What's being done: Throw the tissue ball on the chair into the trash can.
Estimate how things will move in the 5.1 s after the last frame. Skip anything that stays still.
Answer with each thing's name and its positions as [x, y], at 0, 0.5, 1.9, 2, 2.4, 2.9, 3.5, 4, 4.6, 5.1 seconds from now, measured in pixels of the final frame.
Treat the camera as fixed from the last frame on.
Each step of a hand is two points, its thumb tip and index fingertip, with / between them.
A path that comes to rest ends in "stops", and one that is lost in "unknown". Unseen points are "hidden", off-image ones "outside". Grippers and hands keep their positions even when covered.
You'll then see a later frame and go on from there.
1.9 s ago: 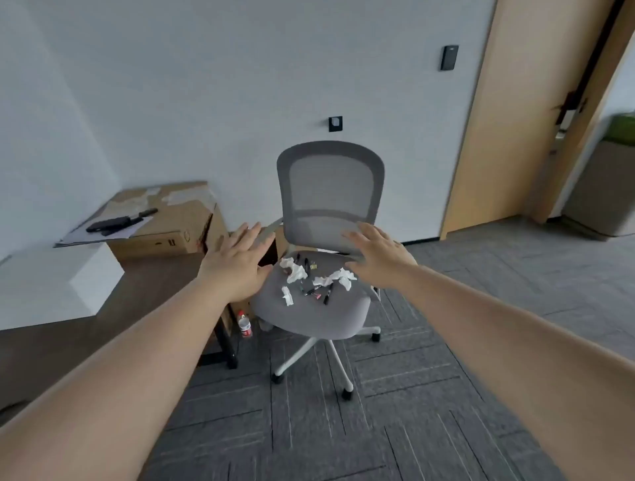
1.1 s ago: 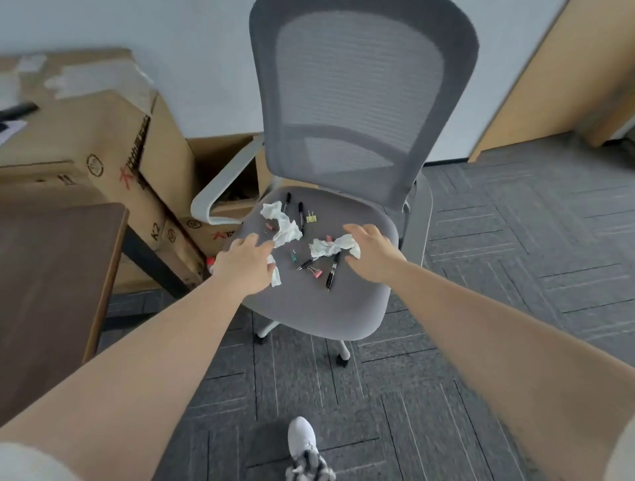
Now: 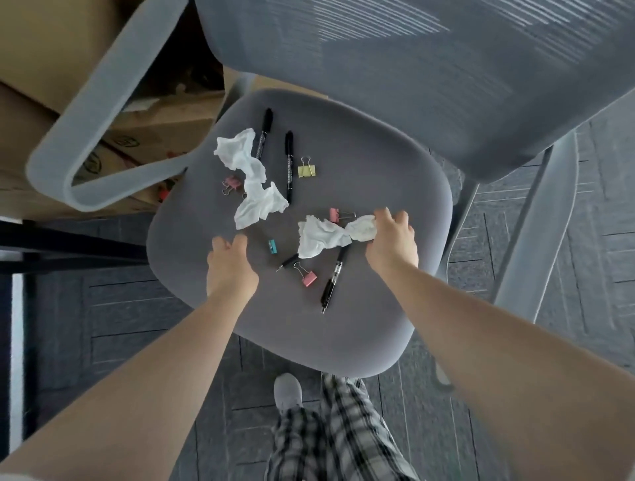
crumpled white tissue: [320, 236] [332, 235] [216, 219] [208, 227] [157, 306] outside outside outside outside hidden
long crumpled white tissue: [250, 178] [250, 178] [231, 156] [230, 161] [195, 253] outside outside outside outside outside
left hand: [239, 274]/[244, 249] [336, 244]/[324, 212] [203, 230]/[197, 238] [194, 237]/[192, 243] [135, 326]/[133, 329] outside outside outside outside outside
right hand: [386, 245]/[379, 219] [385, 222]/[381, 214] [246, 157]/[245, 144] [247, 162]/[244, 149] [214, 252]/[206, 238] outside outside outside outside outside

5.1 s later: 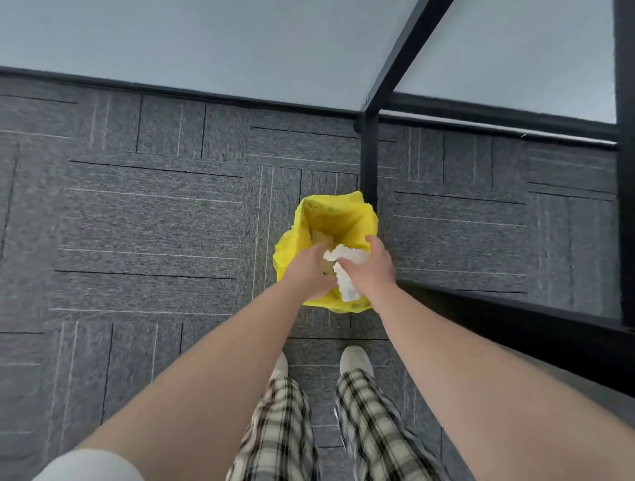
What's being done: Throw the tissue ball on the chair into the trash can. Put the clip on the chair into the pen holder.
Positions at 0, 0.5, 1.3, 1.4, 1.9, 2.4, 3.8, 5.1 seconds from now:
left hand: [337, 276]/[329, 246] [328, 263]/[319, 210] unknown
right hand: [342, 256]/[368, 234] [371, 272]/[389, 240] unknown

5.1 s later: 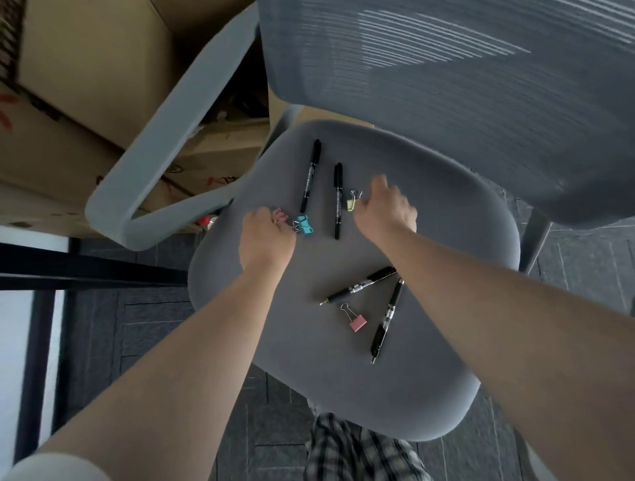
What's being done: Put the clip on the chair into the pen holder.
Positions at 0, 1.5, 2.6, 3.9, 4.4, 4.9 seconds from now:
teal binder clip: [303, 225] [312, 251] outside hidden hidden outside
yellow binder clip: [352, 202] hidden outside hidden hidden outside
pink binder clip: [357, 321] [352, 320] hidden hidden outside hidden
left hand: [272, 218]/[271, 220] [309, 253]/[301, 241] outside outside outside outside
right hand: [369, 199]/[373, 191] [349, 328]/[360, 300] outside outside outside outside

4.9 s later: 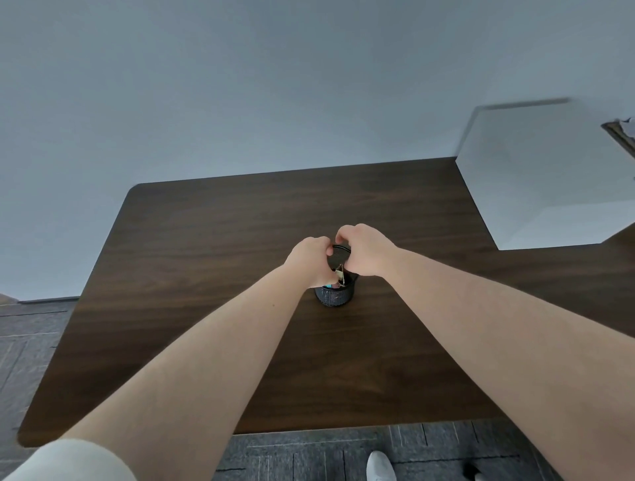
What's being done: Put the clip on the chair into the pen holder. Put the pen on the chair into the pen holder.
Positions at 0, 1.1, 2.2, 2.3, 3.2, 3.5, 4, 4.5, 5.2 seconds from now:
teal binder clip: [332, 286] hidden hidden hidden hidden hidden hidden [364, 354] hidden
black marker pen: outside outside outside outside outside outside outside [548, 356] [313, 197]
black marker pen: outside outside outside outside outside outside outside [557, 351] [327, 192]
black ballpoint pen: outside outside outside outside outside outside outside outside [367, 204]
black ballpoint pen: hidden hidden outside outside outside outside outside [574, 377] [387, 199]
left hand: [338, 281]/[328, 253] outside outside outside outside outside outside [566, 390]/[550, 397] [330, 212]/[329, 223]
right hand: [351, 260]/[338, 241] outside outside outside outside outside outside outside/[634, 475] [355, 205]/[354, 217]

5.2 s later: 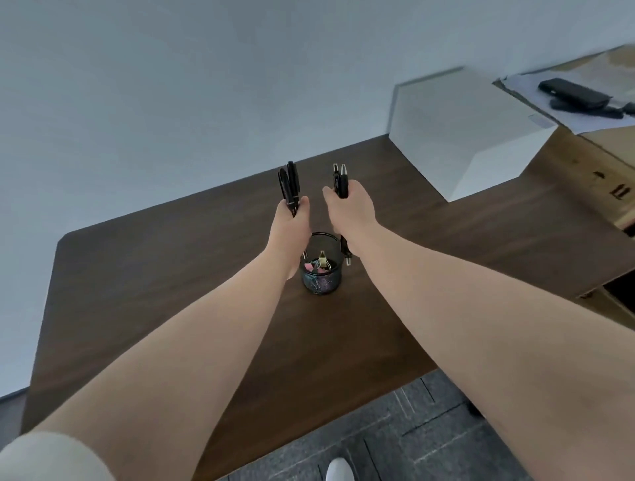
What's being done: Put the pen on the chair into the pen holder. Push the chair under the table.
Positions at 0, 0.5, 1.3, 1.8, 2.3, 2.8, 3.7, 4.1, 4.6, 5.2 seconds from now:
black marker pen: [285, 188] [301, 206] [302, 226] [302, 237] stops
black marker pen: [294, 182] [307, 197] [320, 220] [328, 233] stops
black ballpoint pen: [337, 181] [327, 195] [325, 231] stops
black ballpoint pen: [344, 181] [332, 196] hidden hidden hidden hidden hidden hidden hidden hidden
left hand: [306, 197]/[309, 207] [316, 206]/[319, 214] [318, 227]/[302, 209] [381, 279]/[359, 242] outside/[632, 371] outside outside outside outside outside
right hand: [327, 185]/[330, 195] [318, 194]/[319, 203] [323, 217]/[333, 201] [420, 273]/[431, 244] outside outside outside outside outside outside

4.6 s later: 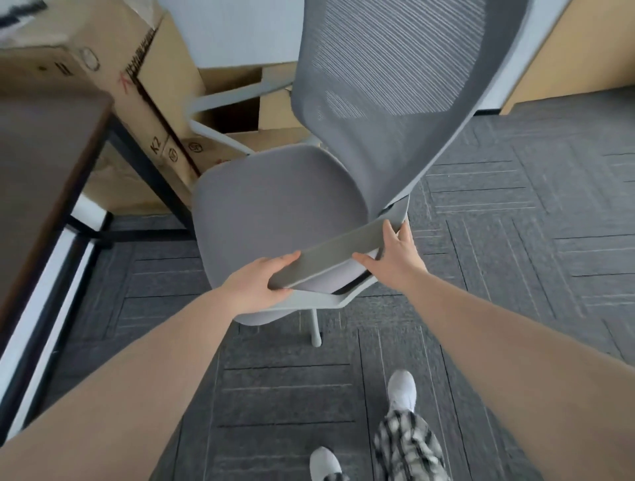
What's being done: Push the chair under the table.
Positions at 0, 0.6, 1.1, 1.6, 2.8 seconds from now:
gray office chair: [322, 188] [321, 232] [310, 242] [236, 248] [218, 254]
left hand: [291, 287]/[298, 247] [258, 394]/[266, 347] [191, 408]/[209, 361] [67, 445]/[88, 393] outside/[17, 404]
right hand: [353, 252]/[385, 218] [359, 338]/[423, 294] [304, 372]/[378, 335] [179, 397]/[257, 348] [116, 434]/[192, 386]

